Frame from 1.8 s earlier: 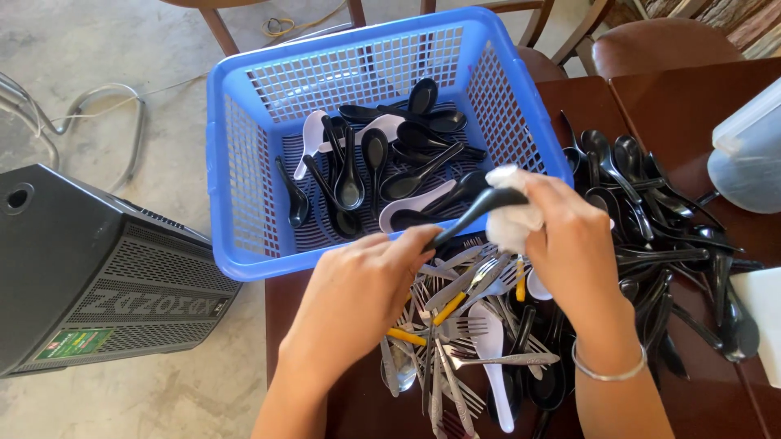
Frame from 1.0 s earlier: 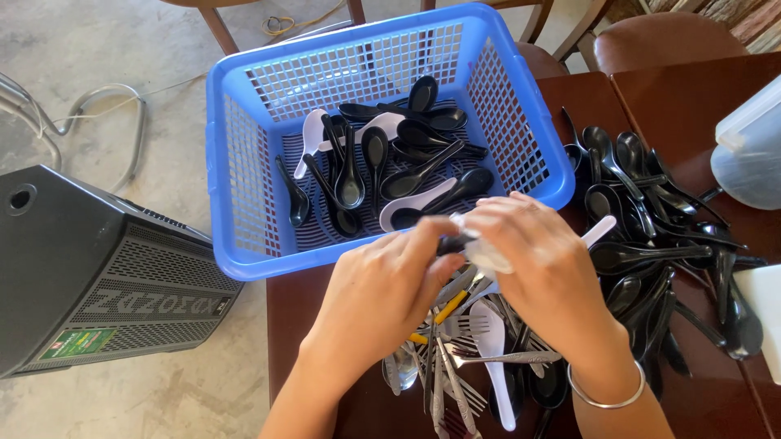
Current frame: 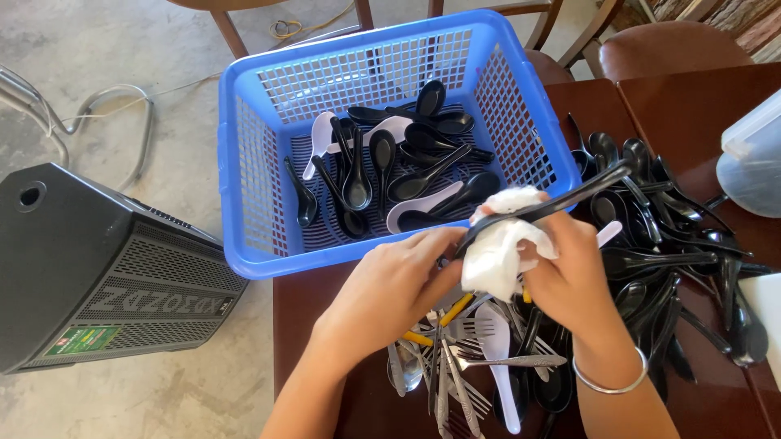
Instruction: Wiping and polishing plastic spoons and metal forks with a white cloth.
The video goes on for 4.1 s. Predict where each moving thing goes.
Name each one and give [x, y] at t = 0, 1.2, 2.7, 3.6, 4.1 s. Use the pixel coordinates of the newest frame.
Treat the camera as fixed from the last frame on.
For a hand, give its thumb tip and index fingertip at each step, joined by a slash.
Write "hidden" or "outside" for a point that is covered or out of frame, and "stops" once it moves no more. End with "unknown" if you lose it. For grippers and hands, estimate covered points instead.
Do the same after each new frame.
white cloth: [503, 248] [527, 201] [637, 208] [587, 206] [756, 255]
black plastic soup spoon: [537, 210] [493, 229] [436, 193] stops
white plastic soup spoon: [604, 235] [604, 235] [604, 235] [567, 255] [650, 195]
left hand: [462, 272]/[466, 232] [455, 277]/[438, 261] [388, 212]/[380, 215] [405, 223]/[395, 223] [466, 256]/[465, 244]
right hand: [508, 242]/[493, 210] [509, 236]/[503, 195] [611, 218]/[636, 209] [565, 214]/[592, 212] [715, 223]/[701, 227]

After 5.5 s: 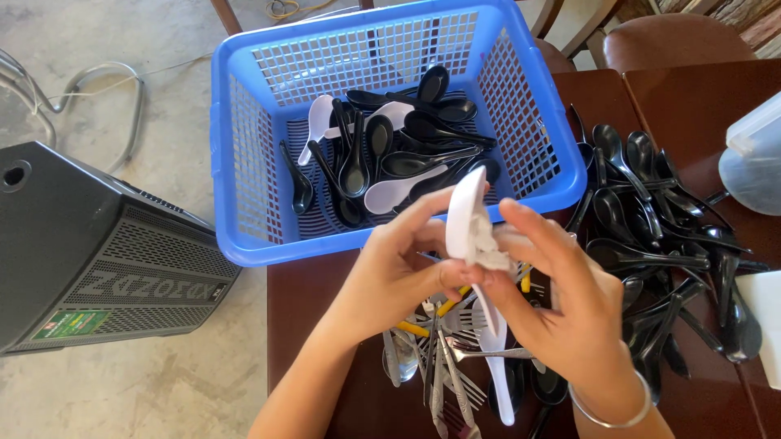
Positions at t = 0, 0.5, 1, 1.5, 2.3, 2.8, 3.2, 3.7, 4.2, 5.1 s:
white cloth: [488, 244] [504, 283] [553, 230] [500, 264] [533, 241] [521, 305] [500, 231] [482, 267] [482, 308] hidden
white plastic soup spoon: [469, 238] [484, 258] [505, 251] [456, 212] [497, 271] [495, 261] [469, 269] [442, 223] [382, 198] [491, 200]
left hand: [478, 272]/[477, 186] [488, 310]/[501, 215] [509, 305]/[515, 222] [473, 258]/[455, 170] [500, 322]/[511, 199] [496, 302]/[493, 193] [475, 306]/[486, 197] [463, 278]/[436, 163] [385, 214]/[344, 124] [463, 230]/[475, 199]
right hand: [486, 265]/[517, 202] [501, 291]/[507, 252] [516, 237]/[554, 225] [498, 277]/[523, 254] [502, 265]/[532, 242] [510, 304]/[506, 273] [482, 238]/[503, 227] [473, 277]/[495, 261] [477, 302]/[493, 278] unknown

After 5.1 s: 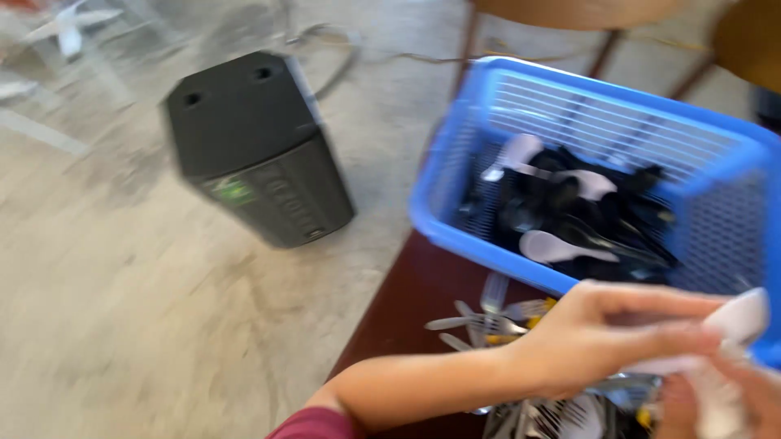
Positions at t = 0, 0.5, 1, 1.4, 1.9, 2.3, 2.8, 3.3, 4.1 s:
white cloth: hidden hidden [669, 362] [594, 410] outside outside outside outside outside
white plastic soup spoon: [714, 332] [674, 321] [640, 311] [531, 209] [576, 238] stops
black plastic soup spoon: hidden hidden hidden hidden hidden hidden hidden outside [518, 395]
black plastic soup spoon: hidden hidden hidden hidden hidden hidden hidden outside [595, 410]
left hand: [693, 347]/[709, 323] [672, 354]/[675, 355] [620, 278]/[659, 282] [520, 202]/[543, 185] [553, 211]/[586, 179] [567, 253]/[602, 248] [655, 357]/[680, 376] [579, 437]/[598, 404] [524, 364]/[532, 351]

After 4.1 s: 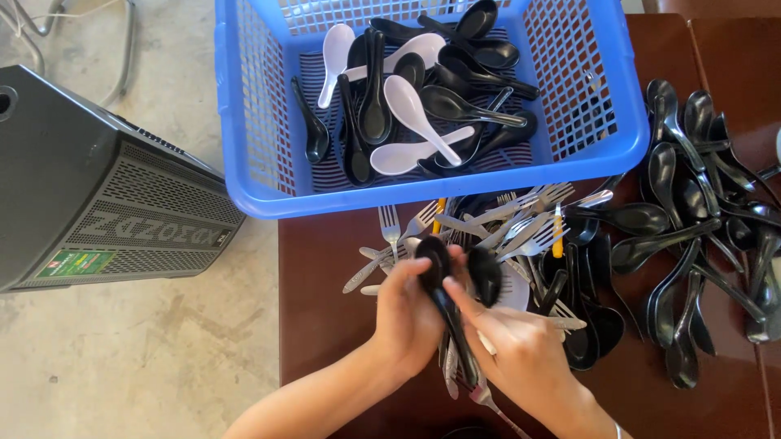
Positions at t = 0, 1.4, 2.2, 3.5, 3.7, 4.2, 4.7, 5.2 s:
white cloth: [487, 343] [548, 286] [506, 302] [506, 287] [553, 266] [478, 314] [494, 318] [558, 297]
black plastic soup spoon: [442, 293] [492, 258] [505, 271] [515, 266] [512, 277] [483, 245] [487, 238] [516, 284]
black plastic soup spoon: [486, 283] [544, 326] stops
left hand: [431, 263]/[440, 245] [476, 288]/[483, 236] [490, 325]/[481, 254] [493, 314]/[494, 250] [500, 326]/[503, 260] [491, 325]/[467, 244] [470, 278]/[482, 238] [506, 318]/[517, 284]
right hand: [464, 316]/[461, 268] [561, 310]/[563, 247] [505, 298]/[510, 277] [498, 294]/[569, 225] [533, 270]/[642, 226] [479, 328]/[540, 247] [484, 333]/[501, 291] [526, 294]/[543, 271]

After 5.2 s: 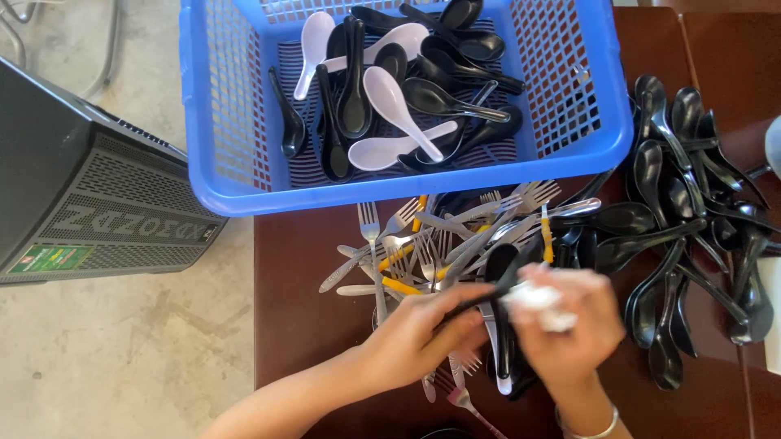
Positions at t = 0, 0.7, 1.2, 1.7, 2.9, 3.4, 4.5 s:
white cloth: [538, 304] [491, 343] [585, 281] [514, 285] [485, 308] [491, 288] [489, 326]
black plastic soup spoon: [498, 288] [517, 291] [418, 179] [351, 109] stops
black plastic soup spoon: [502, 311] [502, 311] [502, 311] [505, 307] [442, 268] [462, 303] [460, 335]
left hand: [484, 324]/[497, 288] [459, 320]/[488, 312] [392, 259]/[412, 221] [428, 278]/[438, 236] [441, 272]/[460, 249] [462, 313]/[481, 260] [457, 356]/[483, 264]
right hand: [506, 299]/[523, 277] [499, 316]/[500, 289] [581, 270]/[584, 255] [488, 295]/[513, 264] [479, 324]/[487, 302] [476, 307]/[496, 285] [465, 332]/[474, 297]

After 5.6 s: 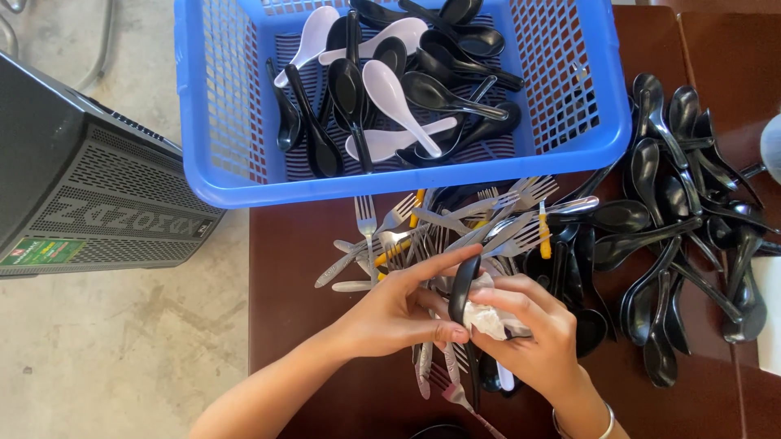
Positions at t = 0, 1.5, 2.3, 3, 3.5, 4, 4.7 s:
white cloth: [489, 315] [475, 344] [493, 333] [496, 350] [519, 344] [501, 342] [525, 338]
black plastic soup spoon: [464, 311] [436, 274] [479, 308] [426, 263] [486, 336] [477, 314] [488, 342]
left hand: [462, 341]/[475, 249] [431, 281]/[439, 214] [470, 345]/[492, 265] [425, 292]/[405, 198] [473, 361]/[502, 284] [468, 350]/[489, 264] [471, 370]/[507, 300]
right hand: [466, 325]/[480, 290] [463, 359]/[457, 323] [486, 313]/[502, 306] [479, 352]/[490, 339] [476, 341]/[513, 310] [468, 339]/[489, 311] [490, 334]/[505, 341]

